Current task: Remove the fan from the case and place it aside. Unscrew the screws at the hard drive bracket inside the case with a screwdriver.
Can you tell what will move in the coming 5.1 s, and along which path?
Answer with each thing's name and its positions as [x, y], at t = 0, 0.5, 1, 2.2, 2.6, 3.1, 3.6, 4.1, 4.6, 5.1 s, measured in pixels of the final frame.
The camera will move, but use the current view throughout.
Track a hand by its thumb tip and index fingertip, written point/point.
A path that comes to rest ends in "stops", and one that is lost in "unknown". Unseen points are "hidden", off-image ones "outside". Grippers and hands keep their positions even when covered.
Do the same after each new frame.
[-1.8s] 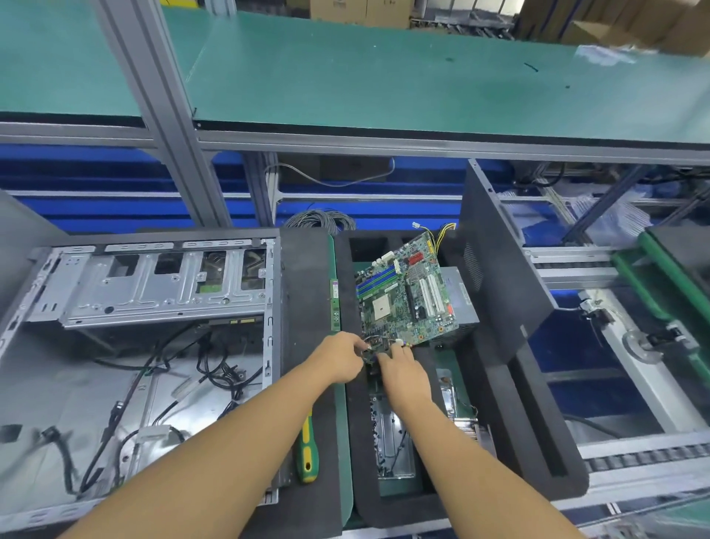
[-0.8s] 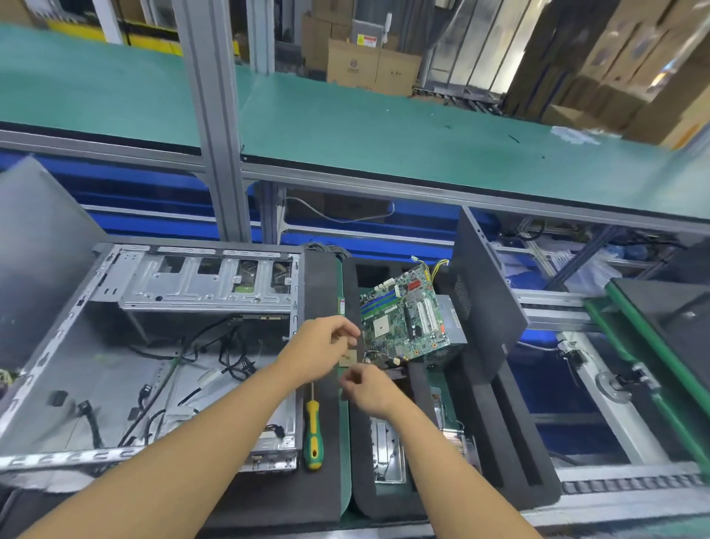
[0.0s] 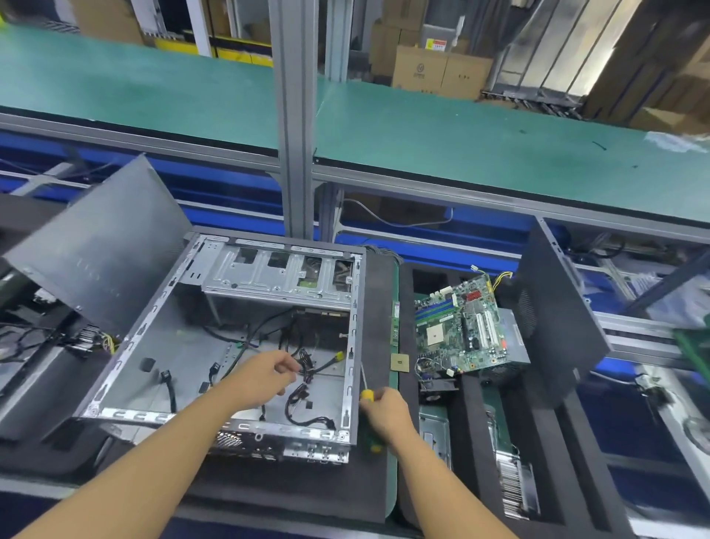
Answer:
green and yellow screwdriver: [371, 409] [368, 347] [360, 353] [358, 302] [320, 278] [308, 229] [304, 220] [298, 229] [296, 228] [281, 223]
left hand: [293, 373]/[300, 372] [302, 422]/[302, 428] [292, 363]/[297, 370] [277, 295]/[290, 266] [311, 284]/[323, 258] [312, 272]/[316, 268] [289, 279]/[299, 276] [293, 283]/[303, 282] stops
right hand: [362, 399]/[369, 406] [337, 341]/[363, 340] [340, 357]/[362, 349] [362, 303]/[372, 291] [325, 271]/[322, 270] [309, 232]/[315, 224] [310, 216]/[322, 221] [305, 224]/[316, 228] [298, 225]/[316, 226] [282, 226]/[297, 222]

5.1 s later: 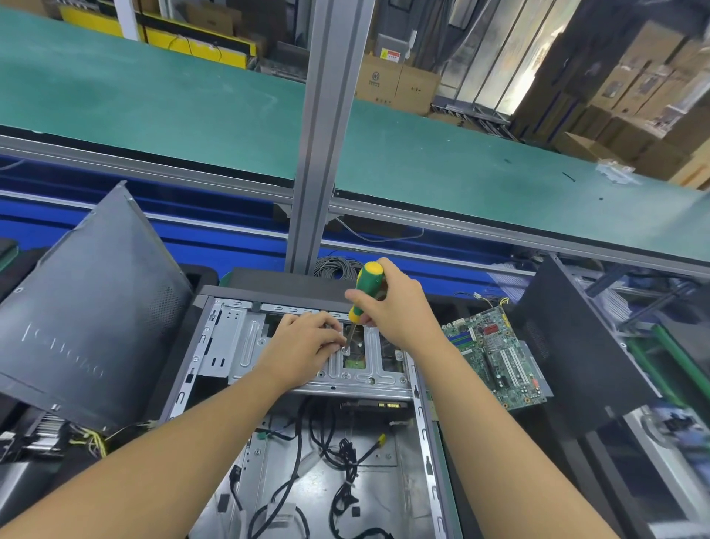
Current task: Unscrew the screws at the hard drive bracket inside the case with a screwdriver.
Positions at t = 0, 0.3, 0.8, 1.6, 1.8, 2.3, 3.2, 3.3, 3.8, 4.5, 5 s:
green and yellow screwdriver: [364, 296] [361, 294] [360, 300] [358, 304] [361, 304] [359, 308] [365, 303] [363, 304] [362, 308] [362, 311] [364, 315]
right hand: [347, 290]/[366, 286] [357, 291]/[356, 266] [348, 279]/[350, 273] [347, 270]/[368, 271] [359, 285]/[354, 282] [350, 273]/[362, 274] [363, 282]/[366, 274] [366, 291]/[358, 282] [358, 273]/[369, 274] [357, 275]/[375, 268] [349, 267]/[381, 257]

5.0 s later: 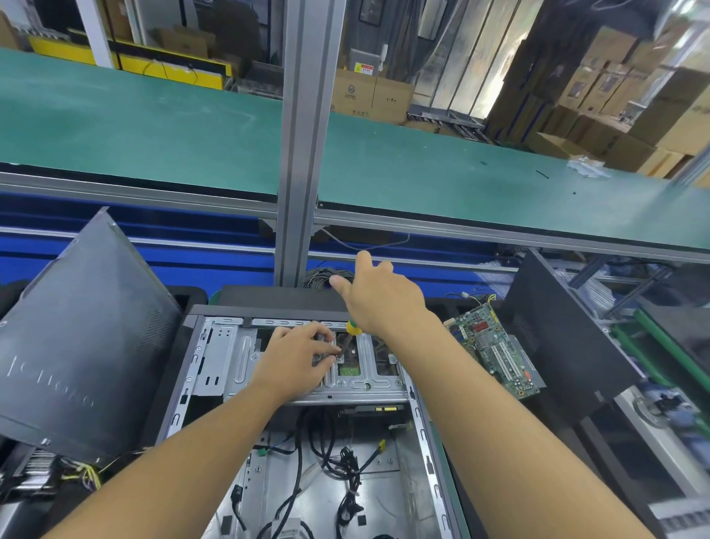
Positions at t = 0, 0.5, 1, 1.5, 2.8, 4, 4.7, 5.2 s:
right hand: [336, 275]/[366, 263] [332, 295]/[355, 277] [342, 302]/[341, 285] [341, 285]/[354, 280] [349, 284]/[352, 281] [347, 279]/[361, 275] [350, 275]/[355, 277] [334, 280]/[358, 276]

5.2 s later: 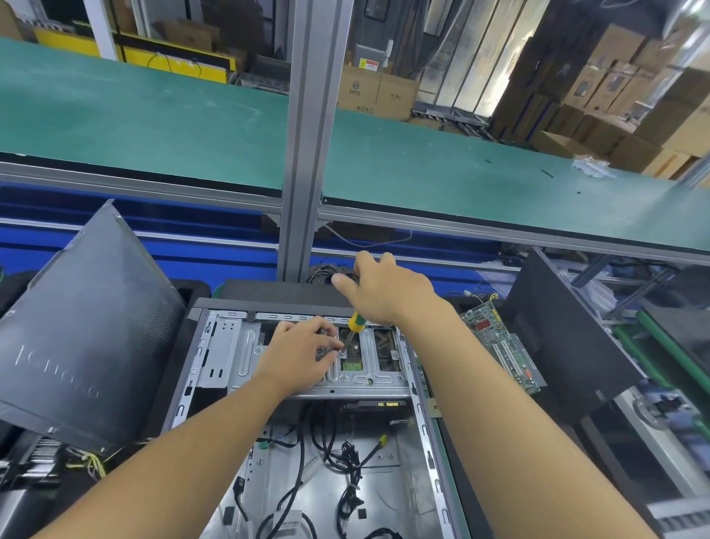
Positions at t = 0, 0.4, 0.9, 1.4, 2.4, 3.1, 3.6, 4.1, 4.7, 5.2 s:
green and yellow screwdriver: [357, 317] [355, 317] [356, 316] [356, 317] [357, 317] [353, 317] [350, 319] [354, 319] [351, 318] [378, 296]
left hand: [337, 349]/[342, 345] [336, 349]/[341, 346] [337, 349]/[342, 345] [337, 349]/[342, 345] [336, 348]/[342, 345] [336, 348]/[342, 345] [336, 349]/[341, 345] [340, 352]/[341, 348] [345, 350]/[340, 346] [351, 345]/[348, 350]
right hand: [339, 276]/[362, 272] [350, 294]/[349, 277] [355, 279]/[358, 271] [343, 276]/[356, 266] [356, 287]/[360, 276] [341, 286]/[345, 279] [339, 290]/[344, 280] [348, 287]/[350, 274] [344, 293]/[349, 275] [374, 273]/[383, 259]

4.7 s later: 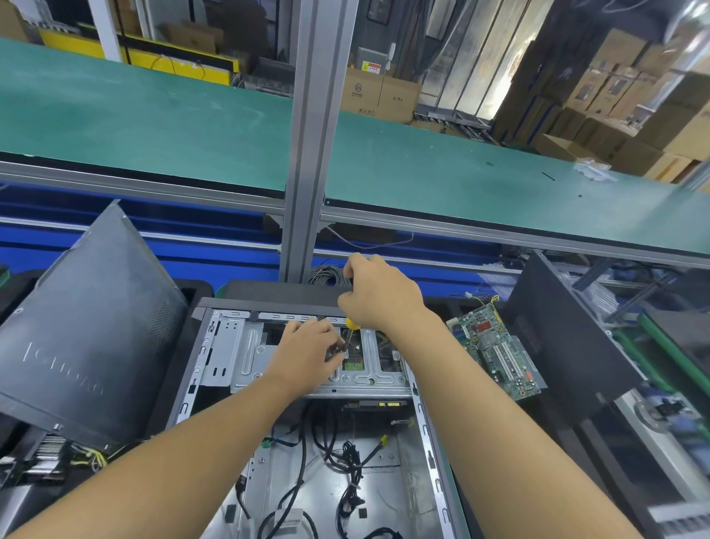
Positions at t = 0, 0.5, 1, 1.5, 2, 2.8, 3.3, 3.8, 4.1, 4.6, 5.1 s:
green and yellow screwdriver: [353, 318] [380, 297] [446, 312] [490, 354] [525, 414] [533, 409] [454, 305] [429, 320] [429, 319] [429, 333] [428, 336]
left hand: [346, 350]/[342, 346] [353, 345]/[349, 350] [394, 326]/[394, 319] [467, 351]/[477, 356] [504, 417]/[501, 424] [480, 377]/[476, 392] [386, 356]/[407, 349] [401, 372]/[404, 372] [402, 365]/[403, 367] [401, 367]/[404, 360] [406, 374]/[408, 370]
right hand: [347, 293]/[351, 276] [376, 274]/[385, 260] [440, 313]/[430, 302] [467, 353]/[468, 348] [513, 419]/[516, 418] [511, 395]/[499, 379] [440, 296]/[444, 268] [418, 308]/[425, 288] [416, 308]/[423, 289] [417, 330]/[425, 314] [420, 323]/[422, 316]

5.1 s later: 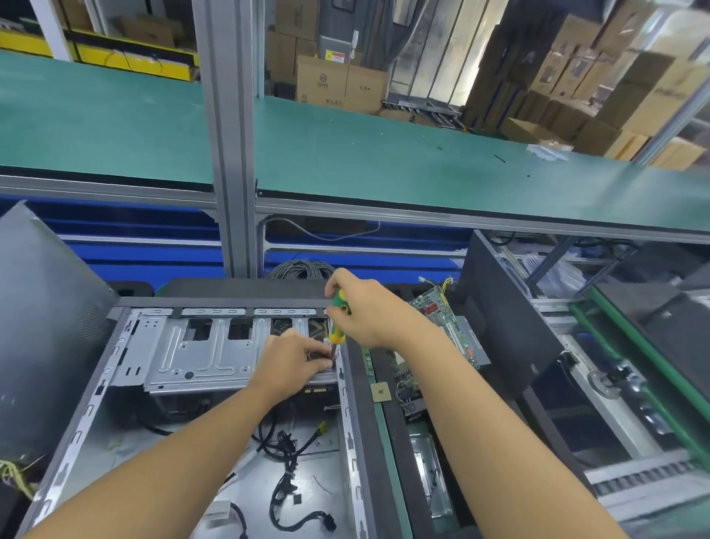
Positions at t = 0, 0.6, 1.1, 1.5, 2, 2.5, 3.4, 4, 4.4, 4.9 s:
left hand: [334, 361]/[336, 356] [334, 361]/[334, 352] [336, 362]/[334, 351] [328, 359]/[335, 351] [324, 360]/[331, 357] [317, 357]/[329, 363] stops
right hand: [330, 308]/[332, 300] [334, 301]/[340, 294] [336, 288]/[359, 288] [348, 311]/[333, 303] [330, 310]/[323, 295] [331, 307]/[330, 296] [323, 288]/[348, 277] [330, 285]/[347, 286] [325, 301]/[340, 287] [332, 315]/[329, 297]

